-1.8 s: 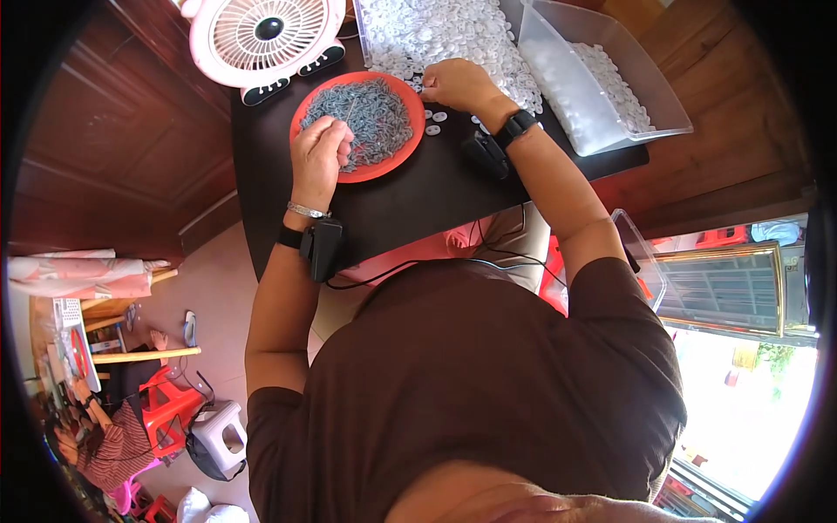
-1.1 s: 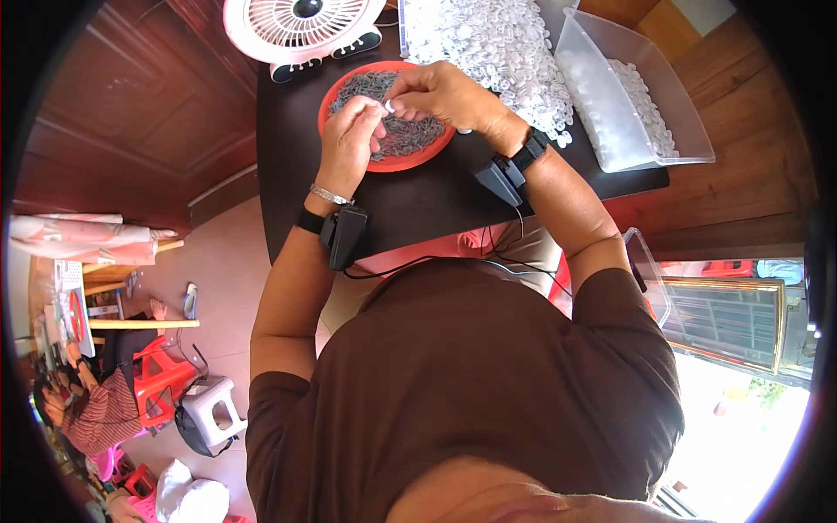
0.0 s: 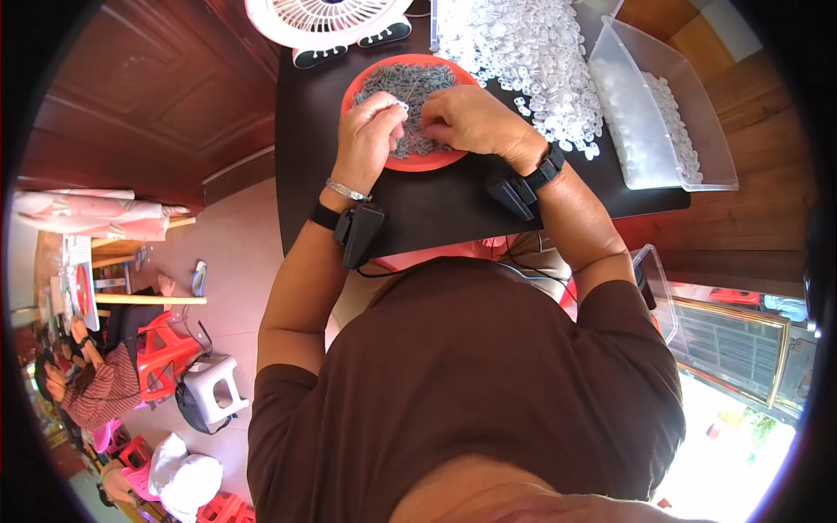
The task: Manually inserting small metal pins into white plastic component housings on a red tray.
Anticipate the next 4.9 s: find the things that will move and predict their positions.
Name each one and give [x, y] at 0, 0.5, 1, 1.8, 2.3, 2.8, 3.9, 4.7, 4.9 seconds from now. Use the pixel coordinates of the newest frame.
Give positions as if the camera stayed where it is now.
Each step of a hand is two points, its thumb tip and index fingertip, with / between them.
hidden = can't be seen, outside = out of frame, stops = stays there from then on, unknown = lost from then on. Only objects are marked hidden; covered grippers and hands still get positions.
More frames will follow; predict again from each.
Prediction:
right hand: [432, 131]/[431, 123] [422, 111]/[423, 104] [421, 111]/[420, 105] [416, 106]/[420, 118] [416, 108]/[416, 114] [420, 93]/[422, 101] [419, 108]/[415, 109] stops

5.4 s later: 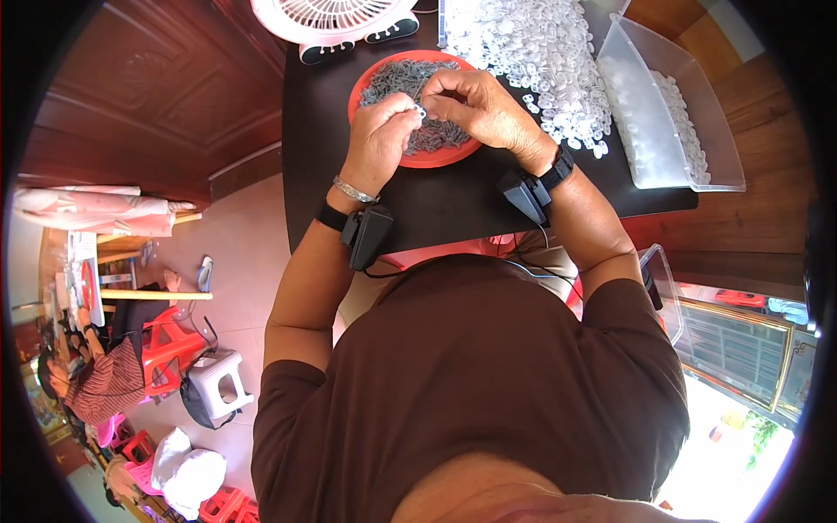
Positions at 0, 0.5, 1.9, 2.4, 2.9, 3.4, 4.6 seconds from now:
white plastic housing: hidden hidden hidden [445, 68] [419, 93] [416, 92] [411, 99]
left hand: [415, 113]/[418, 125] [417, 116]/[415, 129] [411, 108]/[410, 127] [406, 105]/[409, 123] stops
right hand: [429, 107]/[428, 106] [431, 108]/[435, 113] [479, 66]/[475, 58] [452, 71]/[445, 67] [431, 98]/[418, 87] [429, 98]/[416, 87] [416, 121]/[411, 98]

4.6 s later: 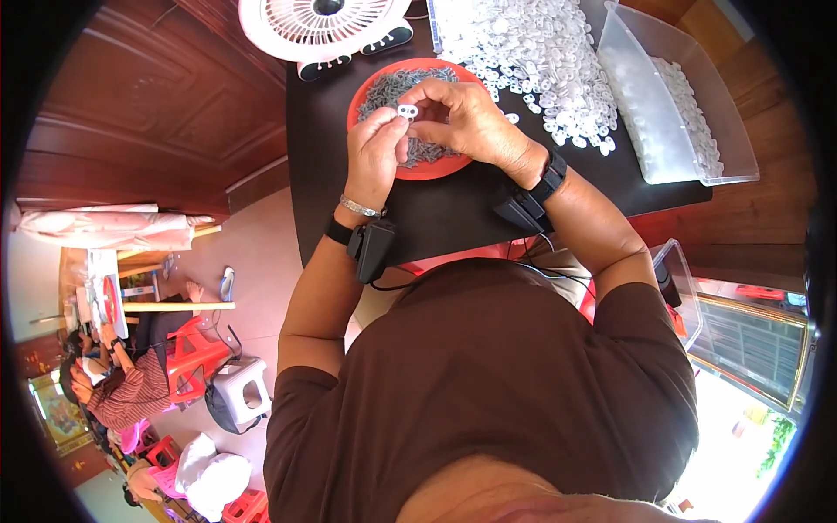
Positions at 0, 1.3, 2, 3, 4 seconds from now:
white plastic housing: [407, 112] [410, 121] [463, 43] hidden hidden
white plastic housing: [408, 110] [410, 120] [464, 42] hidden hidden
left hand: [401, 117]/[414, 121] [394, 118]/[412, 133] [387, 112]/[398, 129] [397, 108]/[404, 126] [392, 104]/[411, 121]
right hand: [415, 132]/[407, 110] [406, 138]/[402, 117] [456, 59]/[463, 34] [517, 83]/[516, 80] [411, 116]/[405, 109]

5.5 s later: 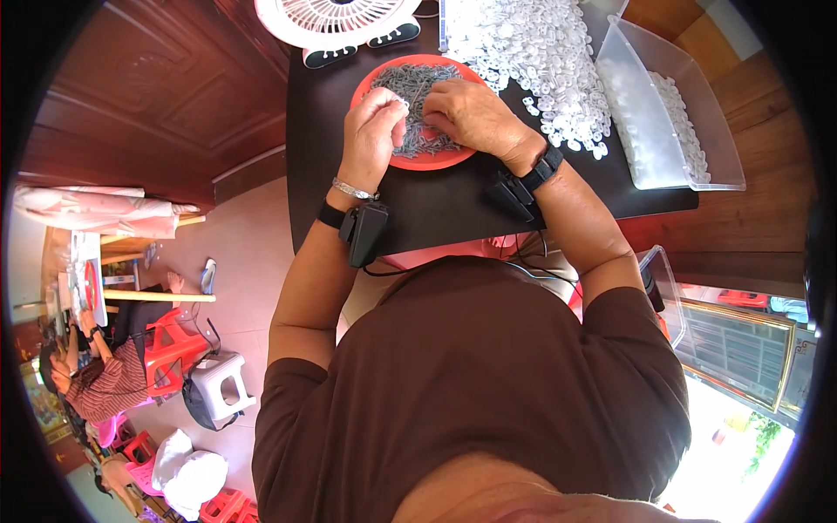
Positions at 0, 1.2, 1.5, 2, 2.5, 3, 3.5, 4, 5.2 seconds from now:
white plastic housing: [402, 103] [418, 113] [426, 117] [407, 105] [417, 113] [419, 116] [420, 118] [419, 117] [411, 107]
left hand: [399, 102]/[406, 116] [414, 112]/[414, 121] [421, 116]/[422, 124] [401, 104]/[409, 116] [414, 113]/[416, 126] [414, 117]/[415, 127] [415, 120]/[416, 130] [421, 124]/[419, 136] [409, 107]/[407, 121]
right hand: [432, 122]/[433, 115] [424, 93]/[432, 109] [417, 105]/[426, 119] [424, 102]/[423, 105] [427, 105]/[431, 111] [429, 108]/[428, 111] [431, 113]/[431, 113] [425, 115]/[433, 116] [509, 120]/[510, 111]

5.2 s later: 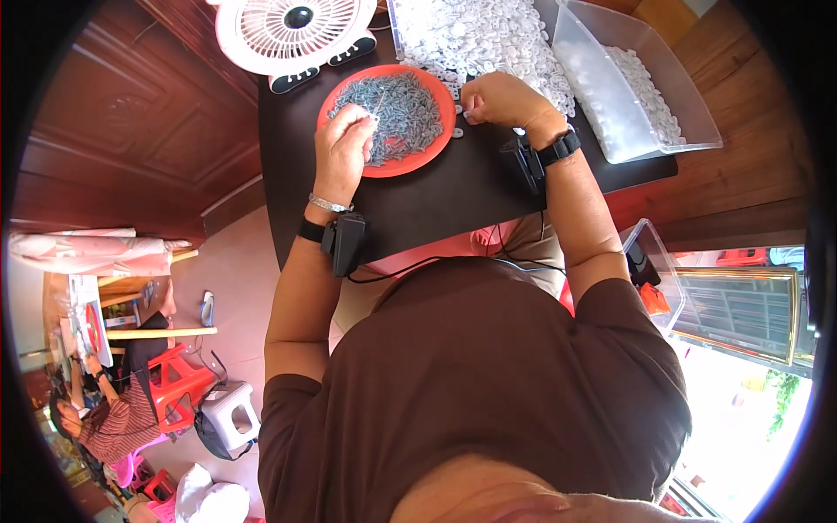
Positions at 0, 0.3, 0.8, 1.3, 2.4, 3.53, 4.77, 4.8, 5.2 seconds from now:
white plastic housing: hidden hidden [379, 97] [373, 114] [372, 127] [373, 105] [370, 118] stops
right hand: [473, 117]/[473, 108] [469, 111]/[466, 101] [389, 98]/[380, 90] [378, 109]/[366, 105] [378, 127]/[374, 125] [383, 103]/[377, 102] [378, 137]/[368, 118] [377, 138]/[368, 118] [370, 140]/[368, 117]

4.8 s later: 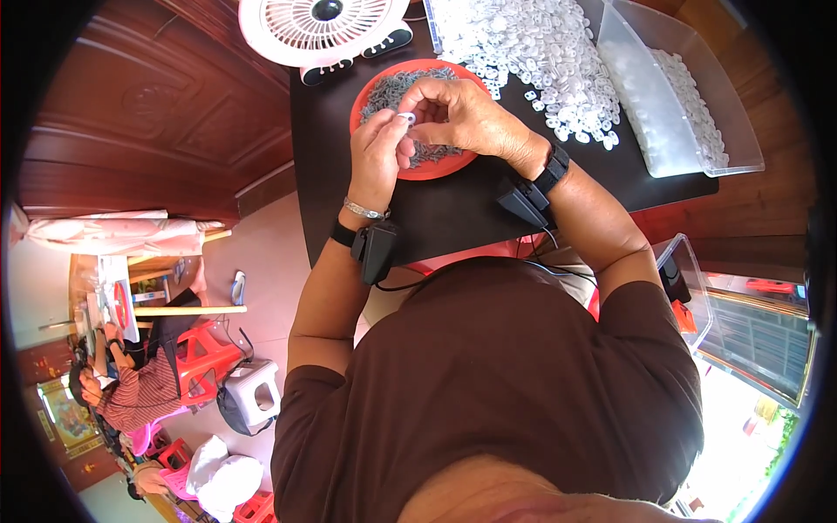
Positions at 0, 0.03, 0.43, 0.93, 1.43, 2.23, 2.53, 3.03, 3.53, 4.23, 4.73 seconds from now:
white plastic housing: hidden hidden hidden hidden hidden hidden [502, 79] [466, 76] [416, 98] [422, 115] [424, 113]
left hand: [398, 116]/[412, 124] [399, 116]/[412, 124] [394, 115]/[408, 125] [396, 116]/[412, 130] [387, 113]/[401, 127] [408, 126]/[415, 142] [401, 134]/[412, 145] [422, 94]/[442, 114] [406, 92]/[425, 106] [419, 114]/[428, 127] [419, 115]/[428, 129]
right hand: [414, 137]/[404, 116] [414, 138]/[404, 117] [405, 140]/[404, 116] [407, 135]/[406, 120] [566, 3]/outside [498, 93]/[499, 88] [509, 80]/[513, 79] [479, 79]/[470, 81] [440, 106]/[430, 95] [434, 120]/[420, 109] [435, 117]/[429, 111]

